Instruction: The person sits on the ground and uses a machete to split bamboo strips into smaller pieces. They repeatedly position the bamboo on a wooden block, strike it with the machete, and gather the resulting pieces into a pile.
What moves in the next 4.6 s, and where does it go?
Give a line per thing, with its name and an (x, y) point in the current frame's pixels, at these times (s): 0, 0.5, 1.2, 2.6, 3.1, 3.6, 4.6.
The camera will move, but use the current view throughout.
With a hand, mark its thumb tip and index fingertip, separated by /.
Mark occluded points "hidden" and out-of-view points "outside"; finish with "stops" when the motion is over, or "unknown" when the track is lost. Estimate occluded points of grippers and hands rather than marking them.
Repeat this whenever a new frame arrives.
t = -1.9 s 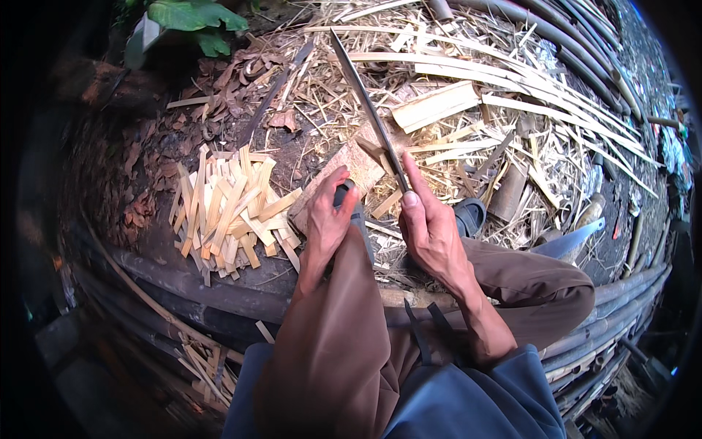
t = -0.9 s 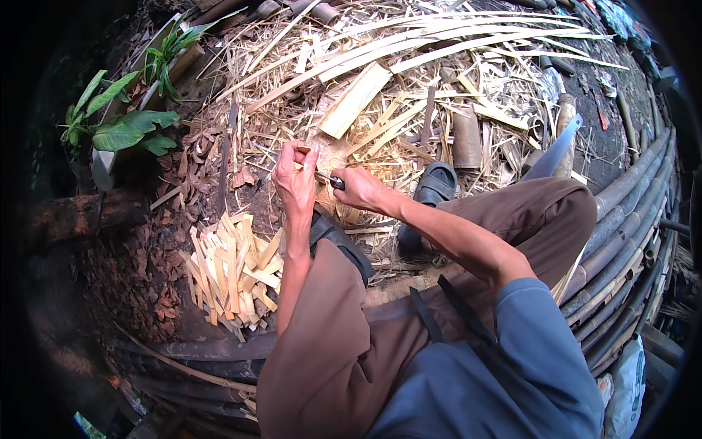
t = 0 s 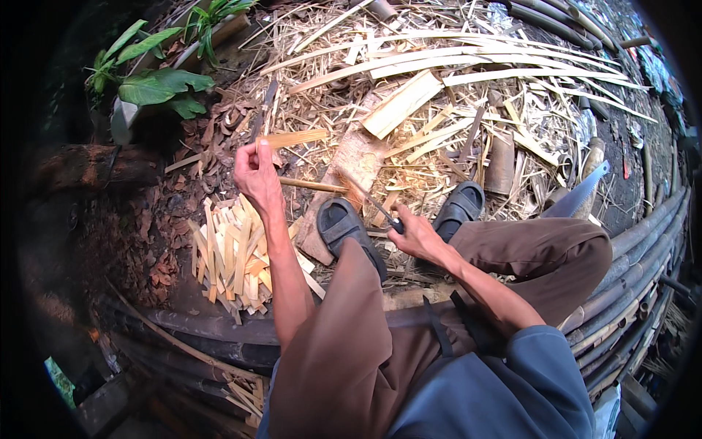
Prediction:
machete: (370, 199) (332, 188) (341, 195) (361, 180) (373, 183) (319, 202) (365, 185)
short bamboo slat: (313, 184) (313, 184) (313, 184) (313, 184) (270, 181) (312, 185) (326, 174)
thin split bamboo strip: (292, 139) (312, 174) (314, 174) (234, 242) stops
left hand: (266, 144)/(267, 150) (284, 182)/(291, 182) (283, 180)/(297, 181) (232, 253)/(220, 252) (285, 176)/(272, 177) (288, 192)/(305, 196) (292, 176)/(287, 172)
right hand: (391, 231)/(395, 212) (367, 232)/(371, 218) (358, 215)/(368, 221) (384, 203)/(389, 212) (395, 213)/(408, 221) (359, 230)/(367, 231) (387, 212)/(394, 226)

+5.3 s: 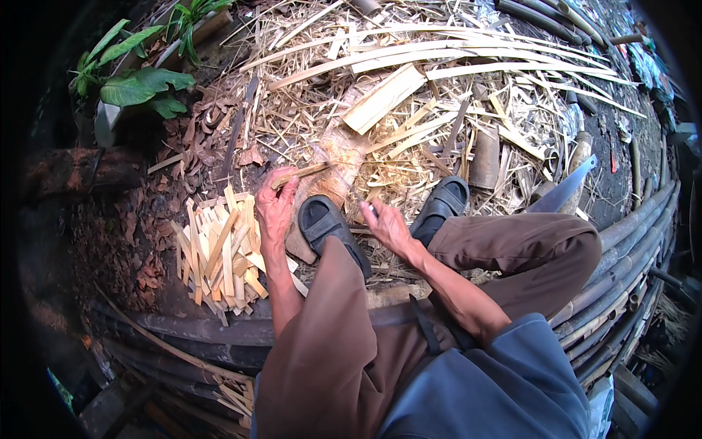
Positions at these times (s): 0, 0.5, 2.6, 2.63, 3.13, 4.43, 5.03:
machete: (351, 189) (356, 180) (324, 143) (323, 142) (319, 131) (340, 146) (343, 162)
short bamboo slat: (302, 173) (305, 164) (337, 178) (336, 177) (334, 166) (349, 142) (347, 139)
left hand: (296, 178)/(294, 171) (299, 164)/(299, 160) (350, 181)/(346, 162) (349, 181)/(344, 162) (352, 178)/(336, 150) (359, 143)/(345, 131) (355, 134)/(343, 128)
right hand: (360, 208)/(371, 214) (372, 211)/(382, 220) (355, 189)/(344, 173) (354, 190)/(343, 172) (352, 188)/(342, 167) (361, 191)/(364, 179) (361, 191)/(361, 180)

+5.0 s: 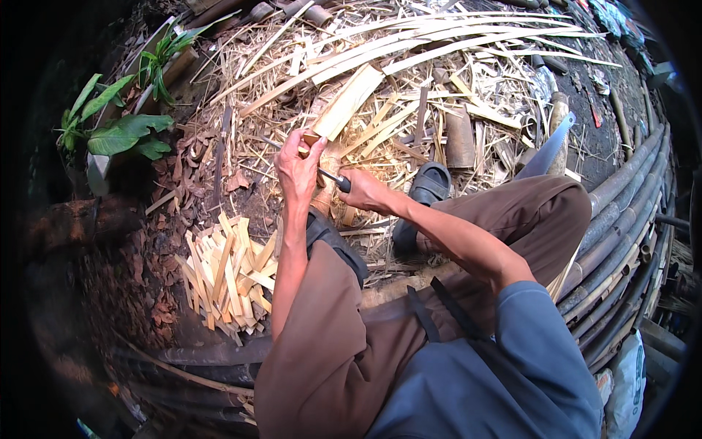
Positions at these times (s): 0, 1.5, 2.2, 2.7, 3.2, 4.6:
machete: (318, 170) (286, 210) (324, 196) (332, 185) (340, 179) (325, 209)
short bamboo slat: (308, 147) (242, 208) (242, 208) (242, 208) (242, 208) (279, 192)
thin split bamboo strip: hidden (282, 188) (288, 186) (281, 195) (239, 262) (232, 263)
left hand: (320, 141)/(309, 137) (255, 195)/(268, 197) (259, 195)/(275, 198) (245, 215)/(257, 209) (255, 229)/(243, 227) (264, 204)/(272, 201)
right hand: (341, 194)/(340, 184) (328, 233)/(336, 230) (344, 218)/(354, 219) (354, 211)/(364, 217) (365, 205)/(374, 215) (343, 223)/(352, 223)

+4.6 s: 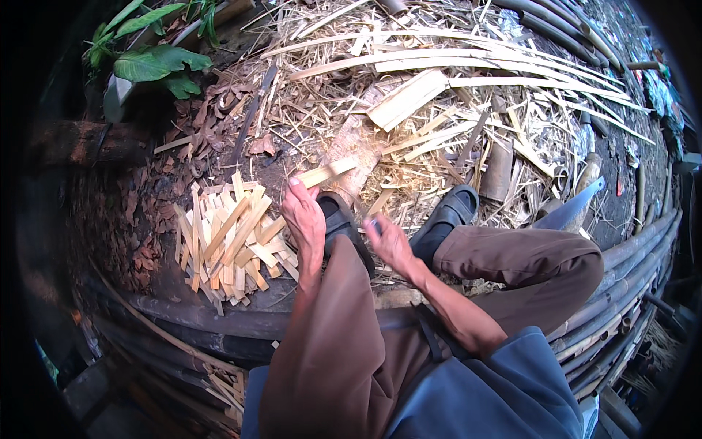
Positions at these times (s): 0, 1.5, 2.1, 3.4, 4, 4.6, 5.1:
machete: (353, 200) (356, 141) (356, 140) (336, 120) (347, 133) (355, 153) (344, 185)
short bamboo slat: (325, 173) (340, 169) (340, 168) (337, 159) (352, 159) (360, 155) (339, 178)
left hand: (295, 178)/(301, 176) (346, 159)/(361, 157) (347, 156)/(364, 153) (327, 170)/(335, 154) (318, 177)/(310, 164) (362, 131)/(349, 120) (329, 122)/(321, 124)
right hand: (368, 220)/(375, 222) (380, 180)/(376, 200) (378, 179)/(375, 202) (368, 182)/(361, 157) (374, 176)/(370, 162) (371, 188)/(374, 174) (373, 220)/(377, 212)

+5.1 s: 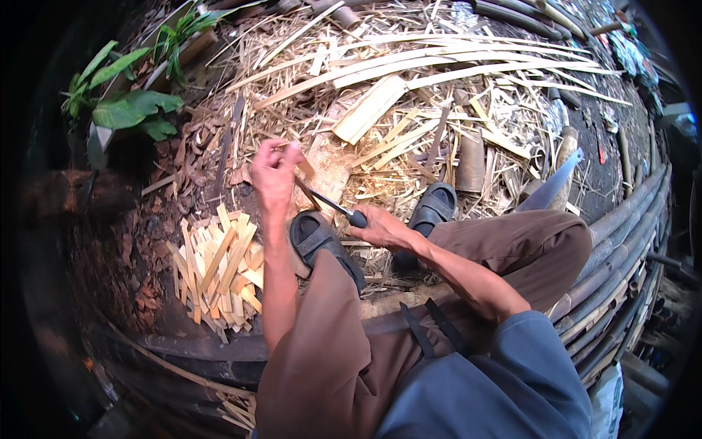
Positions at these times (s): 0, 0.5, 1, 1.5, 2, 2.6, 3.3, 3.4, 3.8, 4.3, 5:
machete: (324, 200) (340, 180) (295, 218) (304, 200) (320, 202) (348, 196) (328, 204) (318, 213) (333, 203) (340, 196) (370, 182)
short bamboo slat: (309, 194) (260, 204) stops
thin split bamboo strip: (301, 162) (290, 184) (298, 194) (298, 193) (301, 194) (293, 199) (288, 206) (296, 198) (290, 204) (280, 198) (215, 248)
left hand: (298, 141)/(292, 145) (259, 184)/(264, 193) (258, 205)/(275, 209) (272, 195)/(286, 196) (274, 198)/(286, 199) (261, 210)/(268, 205) (274, 211)/(261, 199) (274, 209)/(259, 197) (277, 211)/(257, 194) (261, 218)/(251, 211) (265, 195)/(250, 205)
right hand: (356, 229)/(360, 221) (363, 228)/(374, 218) (330, 247)/(341, 240) (347, 230)/(356, 232) (353, 233)/(362, 234) (370, 226)/(375, 239) (351, 231)/(362, 233) (352, 237)/(363, 238) (357, 235)/(367, 231) (369, 225)/(377, 233) (382, 216)/(384, 232)

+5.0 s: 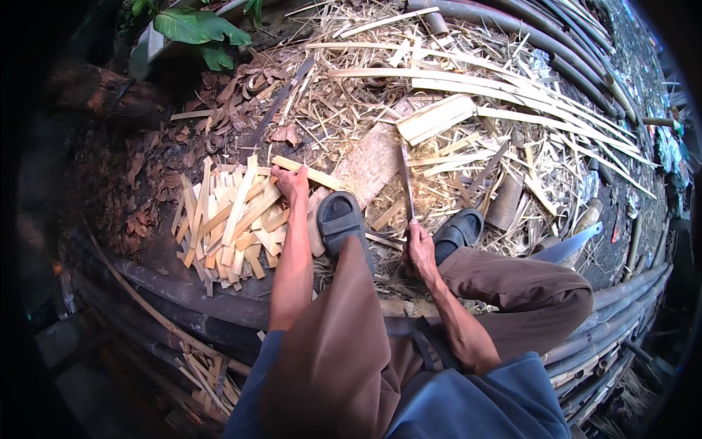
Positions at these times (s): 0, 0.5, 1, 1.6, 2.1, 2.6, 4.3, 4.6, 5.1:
machete: (408, 187) (394, 142) (406, 139) (392, 147) (387, 133) (391, 124) (383, 180) (382, 164) (377, 169)
short bamboo slat: (307, 172) (334, 164) (381, 169) (381, 169) (387, 171) (395, 160) (372, 202) (375, 187) (377, 197)
left hand: (301, 164)/(281, 167) (337, 155)/(333, 145) (370, 158)/(382, 173) (381, 165)/(391, 172) (388, 165)/(394, 169) (392, 163)/(398, 162) (419, 232)/(404, 232) (434, 230)/(415, 198) (442, 222)/(418, 221)
right hand: (409, 222)/(404, 238) (395, 205)/(403, 186) (414, 189)/(403, 180) (410, 189)/(401, 208) (404, 193)/(398, 170) (409, 192)/(405, 164) (405, 231)/(400, 228) (404, 228)/(400, 224) (400, 227)/(398, 224)

